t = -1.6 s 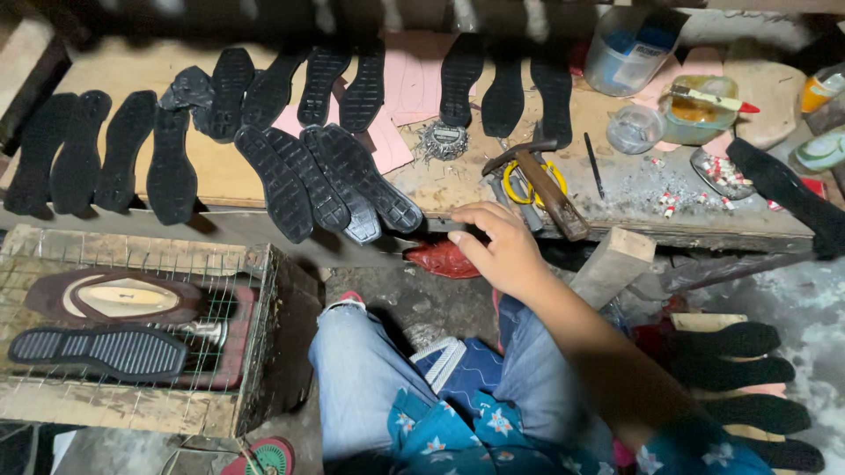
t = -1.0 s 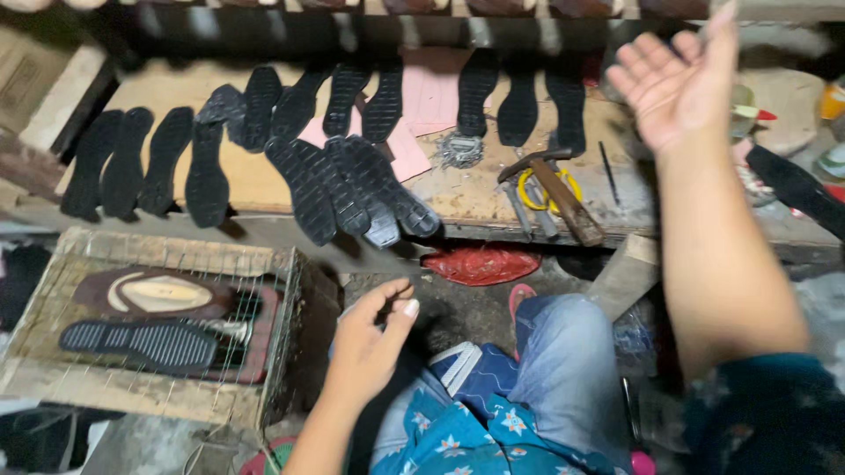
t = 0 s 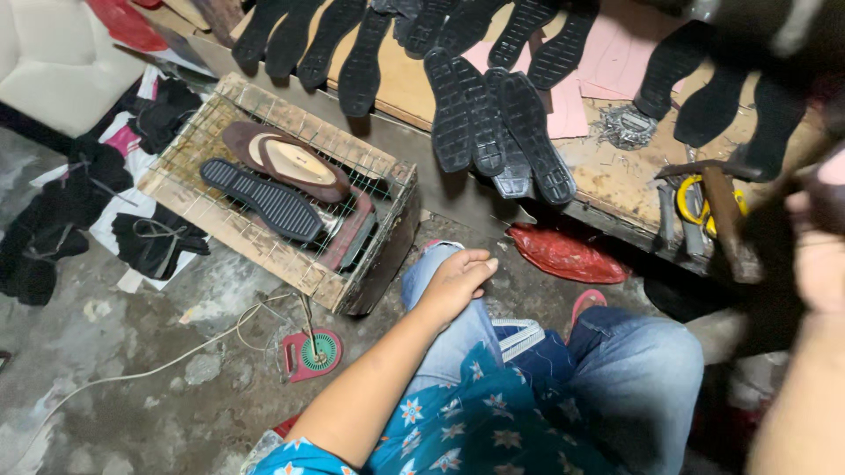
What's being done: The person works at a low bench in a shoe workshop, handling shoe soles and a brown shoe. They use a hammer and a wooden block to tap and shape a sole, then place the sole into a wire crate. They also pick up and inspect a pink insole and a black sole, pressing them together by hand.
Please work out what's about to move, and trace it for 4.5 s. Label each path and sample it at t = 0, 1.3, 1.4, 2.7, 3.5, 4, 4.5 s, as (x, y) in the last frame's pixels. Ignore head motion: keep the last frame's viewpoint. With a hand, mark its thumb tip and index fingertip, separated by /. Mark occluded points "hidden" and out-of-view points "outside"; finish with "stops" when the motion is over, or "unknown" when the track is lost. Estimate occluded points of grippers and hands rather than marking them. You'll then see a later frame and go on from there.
brown shoe with pink underside: (826, 198) (472, 233) (468, 240) (195, 195) (223, 286) hidden hidden
brown shoe on wooden last: (287, 161) (287, 161) (287, 161) (324, 152) (284, 145) (284, 157) (284, 157)
left hand: (491, 264)/(491, 256) (348, 185)/(387, 162) (364, 178)/(392, 161) (172, 213)/(193, 177) (238, 310)/(211, 299) (302, 272)/(280, 260) (314, 250)/(307, 249)
right hand: outside/(836, 159) (538, 250)/(489, 268) (534, 258)/(489, 277) (339, 173)/(344, 143) (303, 172)/(317, 125) (393, 277)/(397, 255) (401, 273)/(404, 256)

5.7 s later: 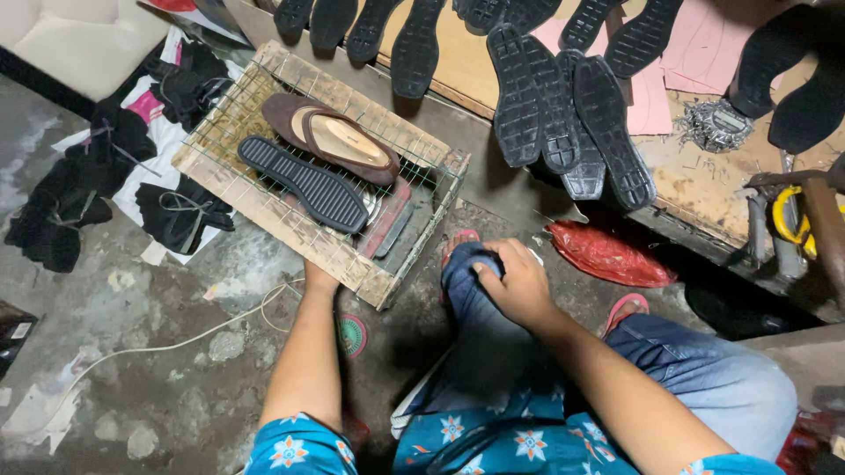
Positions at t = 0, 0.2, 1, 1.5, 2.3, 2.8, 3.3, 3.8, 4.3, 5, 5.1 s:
brown shoe with pink underside: hidden hidden (331, 318) (390, 384) (582, 362) (600, 367) outside outside (564, 359) (545, 333) (544, 331)
black ribbed rubber sole: (304, 183) (304, 183) (304, 183) (304, 183) (301, 185) (286, 179) (347, 269) (414, 292) (282, 304) (344, 221) (342, 219)
left hand: (344, 229)/(336, 213) (315, 213)/(327, 194) (331, 305)/(327, 292) (392, 401)/(406, 347) (388, 238)/(327, 194) (334, 211)/(319, 204) (270, 288)/(307, 270) (414, 339)/(396, 294) (271, 310)/(249, 303) (318, 224)/(332, 218) (317, 222)/(330, 217)
right hand: (478, 268)/(487, 247) (477, 264)/(485, 246) (485, 282)/(492, 266) (453, 388)/(435, 317) (610, 405)/(621, 329) (629, 336)/(617, 304) (494, 385)/(507, 311) (439, 338)/(427, 294) (523, 291)/(525, 250) (512, 305)/(515, 272) (511, 309)/(512, 275)

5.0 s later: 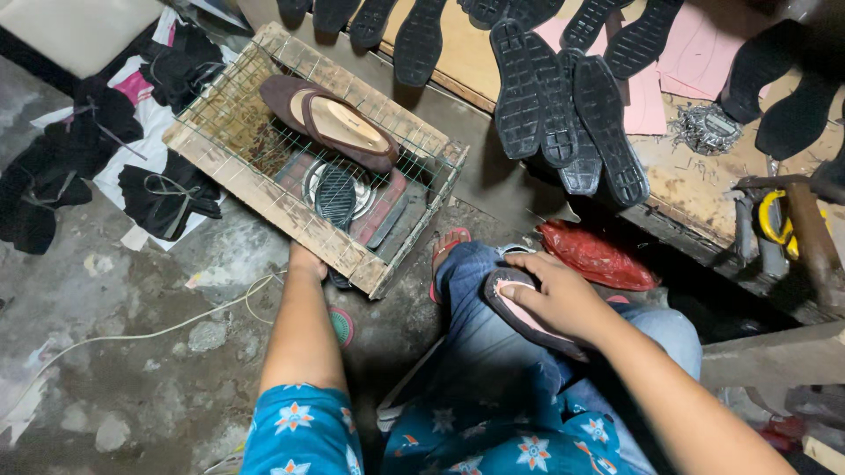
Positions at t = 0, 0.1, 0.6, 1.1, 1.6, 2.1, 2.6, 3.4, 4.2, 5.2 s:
brown shoe with pink underside: (539, 317) (538, 314) (574, 321) (578, 324) (570, 317) stops
black ribbed rubber sole: (335, 208) (334, 206) (336, 205) (331, 206) (329, 202) (334, 197) (329, 197) (329, 198) (334, 214) (325, 192)
left hand: (309, 208)/(324, 204) (308, 206)/(322, 202) (311, 208)/(324, 199) (308, 212)/(323, 209) (305, 209)/(323, 205) (320, 198)/(314, 180) (305, 209)/(325, 203) (305, 208)/(325, 200) (290, 201)/(317, 185) (282, 207)/(302, 195)
right hand: (505, 292)/(508, 260) (504, 296)/(506, 262) (505, 304)/(508, 266) (503, 294)/(510, 258) (487, 320)/(483, 289) (485, 317)/(483, 285) (483, 315)/(481, 285) (485, 313)/(483, 284) (484, 312)/(482, 283) (484, 313)/(477, 289)

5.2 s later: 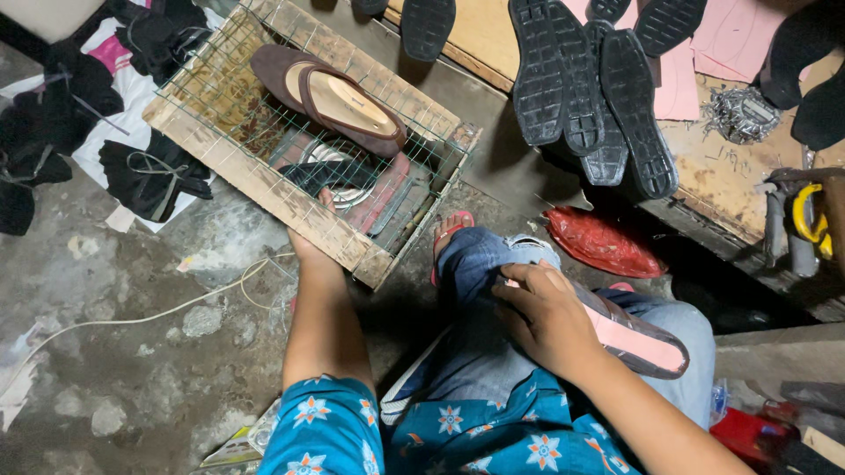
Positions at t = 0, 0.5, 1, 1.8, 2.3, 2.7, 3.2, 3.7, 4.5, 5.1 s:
black ribbed rubber sole: (326, 177) (325, 173) (330, 175) (326, 183) (328, 179) (331, 176) (317, 169) (306, 188) (607, 314) (795, 358)
left hand: (280, 194)/(301, 180) (286, 193)/(304, 174) (291, 195)/(298, 180) (294, 205)/(319, 195) (294, 204)/(319, 195) (293, 203)/(316, 195) (283, 201)/(305, 182) (264, 210)/(278, 201) (579, 319)/(587, 292) (654, 214)/(648, 208)
right hand: (503, 317)/(497, 291) (503, 316)/(497, 290) (507, 293)/(509, 258) (510, 247)/(517, 197) (506, 250)/(508, 203) (504, 250)/(507, 207) (501, 250)/(502, 208) (505, 248)/(509, 206) (580, 403)/(677, 293) (808, 364)/(814, 304)

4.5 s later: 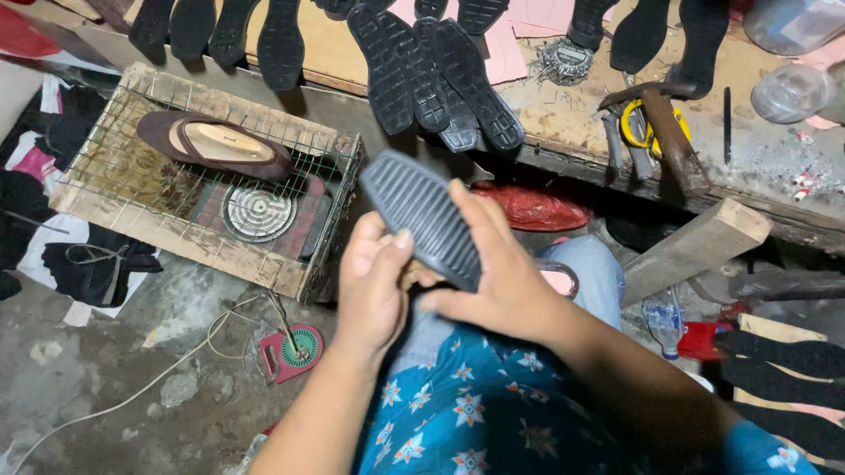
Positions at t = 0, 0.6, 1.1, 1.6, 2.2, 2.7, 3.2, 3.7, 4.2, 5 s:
black ribbed rubber sole: (426, 222) (623, 224) (660, 179) (557, 184) (496, 190) (493, 177) (488, 153) (506, 228) (518, 253) (530, 213)
black ribbed rubber sole: (700, 46) (700, 46) (700, 46) (700, 46) (700, 46) (704, 5) outside (514, 184) (471, 250) (71, 120)
left hand: (404, 231)/(413, 211) (487, 145)/(483, 142) (589, 68)/(582, 79) (570, 181)/(565, 143) (494, 208)/(504, 171) (484, 194)/(468, 141) (484, 169)/(490, 133) (501, 182)/(517, 172) (459, 252)/(482, 233) (68, 129)/(60, 110)
right hand: (435, 301)/(463, 186) (627, 224)/(627, 178) (689, 173)/(635, 165) (585, 155)/(568, 160) (678, 49)/(720, 40) (676, 56)/(729, 43) (715, 22)/(727, 6) (542, 220)/(541, 187) (518, 227)/(508, 208) (551, 213)/(538, 187)

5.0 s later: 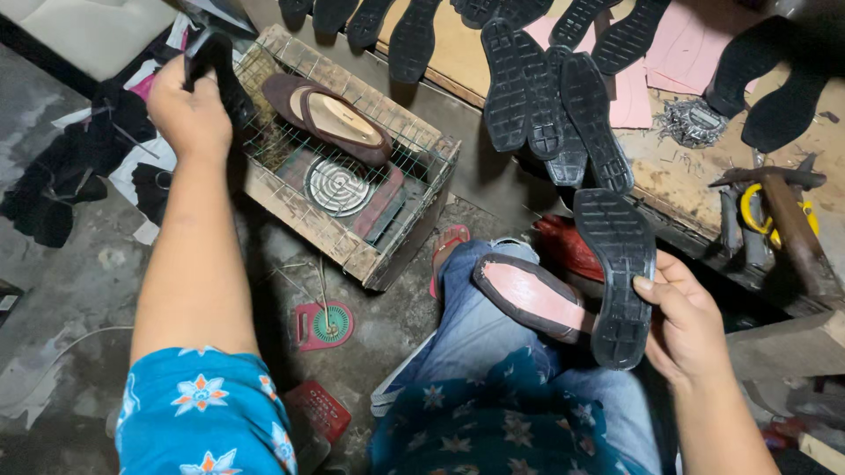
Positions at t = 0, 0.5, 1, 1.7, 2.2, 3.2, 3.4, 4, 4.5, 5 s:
brown shoe with pink underside: (535, 298) (535, 298) (535, 298) (533, 271) (522, 267) (516, 246) (516, 243) (510, 241) (492, 233) (479, 267)
black ribbed rubber sole: (618, 277) (621, 280) (645, 295) (669, 339) (564, 324) (521, 295) (520, 295) (518, 294) (511, 291) (491, 228)
black ribbed rubber sole: (219, 77) (296, 153) (322, 173) stops
left hand: (208, 82)/(207, 64) (310, 196)/(306, 167) (366, 225)/(352, 193) (526, 236)/(518, 209) (519, 240)/(528, 206) (533, 279)/(531, 227) (532, 275)/(530, 226) (525, 266)/(528, 227) (514, 250)/(517, 229) (451, 160)/(460, 162)
right hand: (642, 285)/(635, 254) (644, 289)/(635, 259) (670, 314)/(666, 276) (750, 344)/(656, 308) (583, 328)/(567, 305) (536, 301)/(525, 282) (535, 299)/(524, 282) (533, 296)/(524, 281) (525, 295)/(515, 278) (532, 325)/(542, 265)

